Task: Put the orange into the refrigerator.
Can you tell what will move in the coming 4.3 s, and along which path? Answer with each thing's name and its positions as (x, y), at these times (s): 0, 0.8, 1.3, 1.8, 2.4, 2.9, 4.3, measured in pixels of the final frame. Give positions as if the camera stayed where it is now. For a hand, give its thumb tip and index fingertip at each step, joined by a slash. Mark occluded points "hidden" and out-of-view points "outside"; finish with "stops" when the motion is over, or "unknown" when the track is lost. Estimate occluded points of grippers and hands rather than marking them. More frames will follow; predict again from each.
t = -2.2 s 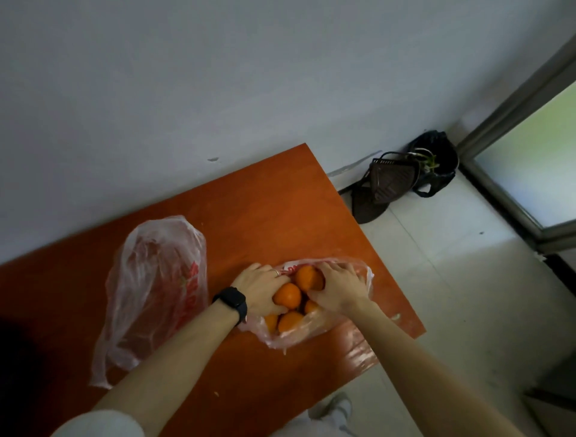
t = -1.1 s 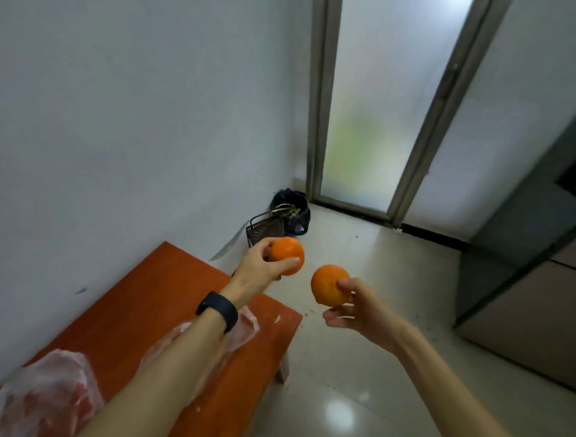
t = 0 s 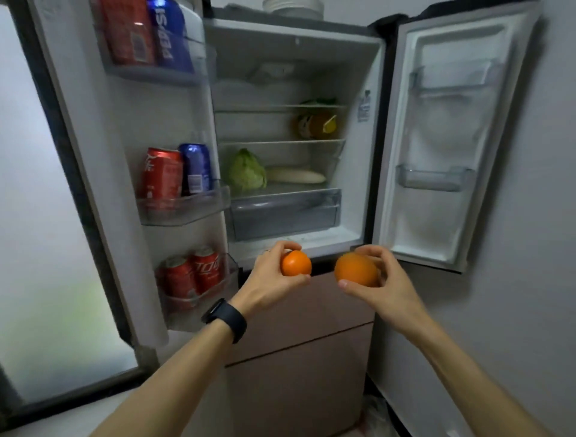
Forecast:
small orange: (296, 265) (297, 181) (291, 176) (298, 183) stops
orange: (356, 271) (331, 181) (311, 173) (312, 181) stops
clear plastic refrigerator drawer: (284, 215) (284, 215) (284, 215) (284, 215) (284, 215) (290, 215) (307, 237)
left hand: (311, 276)/(301, 246) (308, 188)/(296, 170) (301, 179)/(288, 168) (305, 187)/(297, 175) (272, 197)/(269, 193) (272, 188)/(269, 197) (292, 224)/(288, 213)
right hand: (338, 286)/(357, 252) (322, 189)/(332, 172) (304, 175)/(313, 166) (308, 184)/(315, 173) (301, 199)/(301, 203) (304, 193)/(299, 197) (325, 213)/(330, 217)

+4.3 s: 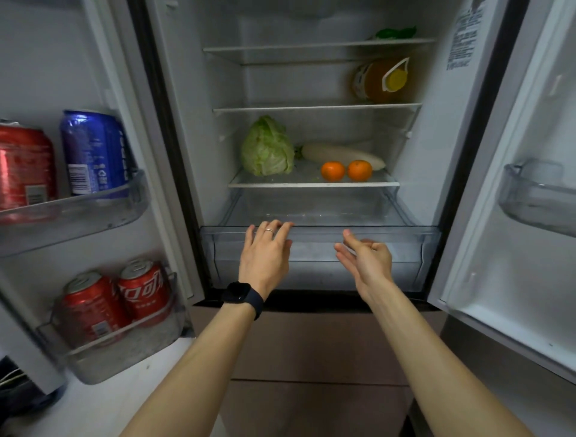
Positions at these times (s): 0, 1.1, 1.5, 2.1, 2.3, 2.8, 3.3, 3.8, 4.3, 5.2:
small orange: (333, 170) (336, 167) (335, 165) (263, 213) (265, 218) (266, 222) (265, 219) (260, 221) stops
orange: (360, 170) (360, 168) (360, 169) (294, 212) (289, 218) stops
left hand: (287, 241)/(288, 222) (344, 173)/(333, 164) (342, 176)/(331, 155) (269, 220)/(262, 211) (265, 225)/(265, 212) (265, 228)/(263, 213) (266, 216)/(262, 212) (262, 209)/(255, 207) (207, 313)/(207, 286) unknown
right hand: (345, 233)/(357, 239) (350, 174)/(364, 161) (350, 175)/(369, 159) (289, 217)/(296, 209) (288, 225)/(294, 215) (277, 224)/(284, 209) (277, 223)/(285, 201) (289, 209)/(287, 205) (289, 310)/(281, 288) unknown

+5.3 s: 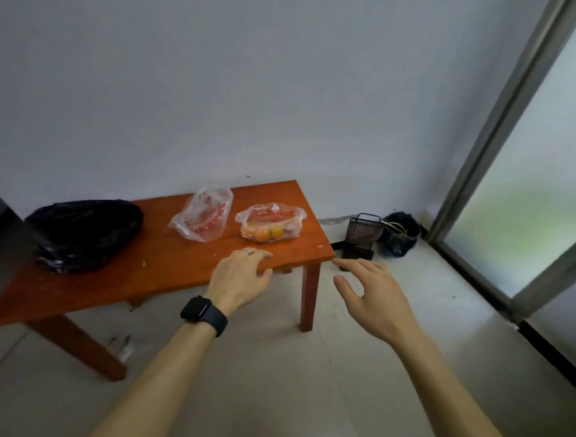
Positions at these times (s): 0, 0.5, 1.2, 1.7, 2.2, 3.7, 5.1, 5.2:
orange: hidden (262, 235) (262, 235) (262, 236) (260, 223) outside outside outside
orange: hidden (275, 230) (275, 230) (274, 230) (276, 228) outside hidden hidden
left hand: (272, 266)/(272, 250) (239, 220)/(241, 212) (255, 205)/(258, 205) (258, 234)/(263, 227) (258, 222)/(263, 217) outside unknown
right hand: (337, 276)/(334, 260) (275, 225)/(274, 215) (277, 208)/(275, 205) (265, 222)/(270, 212) (265, 219)/(276, 209) outside unknown

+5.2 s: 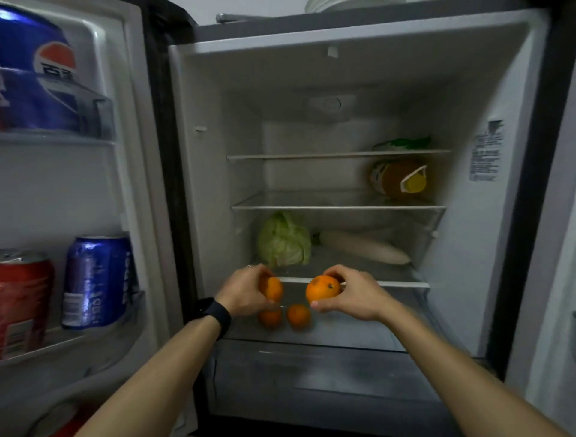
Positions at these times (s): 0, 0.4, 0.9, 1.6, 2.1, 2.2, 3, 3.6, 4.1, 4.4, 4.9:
orange: (271, 289) (271, 317) (270, 334) (271, 332) (259, 357) (255, 366) hidden hidden hidden hidden hidden
orange: (323, 291) (301, 327) (292, 332) (294, 333) (288, 345) (288, 345) hidden hidden hidden hidden hidden
left hand: (279, 305)/(273, 274) (273, 333)/(277, 310) (269, 336)/(273, 322) (270, 337)/(274, 319) (279, 322)/(279, 293) (258, 368)/(259, 334) unknown
right hand: (311, 306)/(322, 275) (299, 337)/(298, 318) (289, 338)/(296, 326) (294, 333)/(299, 318) (315, 322)/(310, 307) (311, 367)/(306, 345) unknown

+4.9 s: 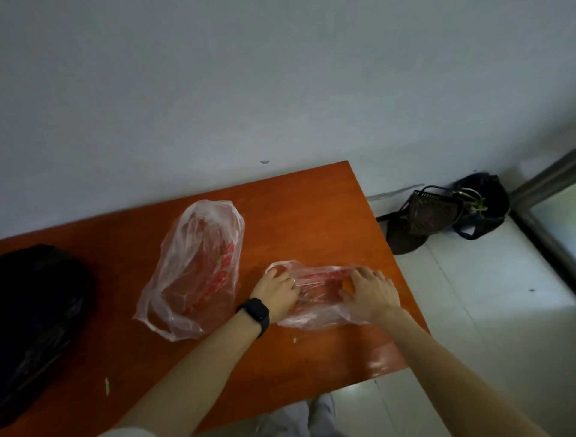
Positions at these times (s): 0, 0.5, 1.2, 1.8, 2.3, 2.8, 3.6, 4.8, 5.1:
orange: (290, 311) (289, 304) (283, 275) (299, 270) (561, 398) hidden hidden hidden hidden
orange: (348, 287) (346, 293) (336, 291) (334, 301) outside hidden hidden hidden hidden
left hand: (287, 298)/(293, 284) (285, 299)/(290, 285) (289, 287)/(291, 261) (307, 286)/(306, 254) (540, 420)/(575, 364) unknown
right hand: (340, 290)/(347, 272) (341, 311)/(349, 278) (316, 298)/(334, 273) (313, 312)/(328, 282) outside unknown

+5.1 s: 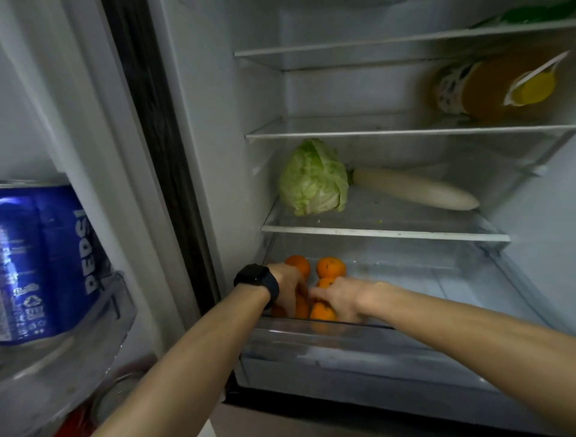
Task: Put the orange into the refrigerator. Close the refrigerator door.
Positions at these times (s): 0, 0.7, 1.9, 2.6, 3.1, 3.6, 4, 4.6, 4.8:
orange: (296, 308) (293, 316) (289, 340) (289, 340) hidden hidden hidden hidden hidden
orange: (324, 314) (324, 321) (334, 339) (334, 339) hidden hidden hidden hidden hidden
clear plastic refrigerator drawer: (405, 369) (405, 369) (390, 372) (381, 297) (379, 268) (363, 272) stops
left hand: (298, 316)/(305, 296) (296, 316)/(301, 303) (350, 248)/(337, 226) (343, 231)/(338, 231) (341, 245)/(334, 231) (346, 249)/(337, 230) (507, 414)/(502, 373) unknown
right hand: (342, 318)/(311, 298) (333, 330)/(319, 314) (402, 350)/(423, 325) (383, 270)/(403, 259) (390, 250)/(399, 234) (420, 267)/(422, 233) outside unknown

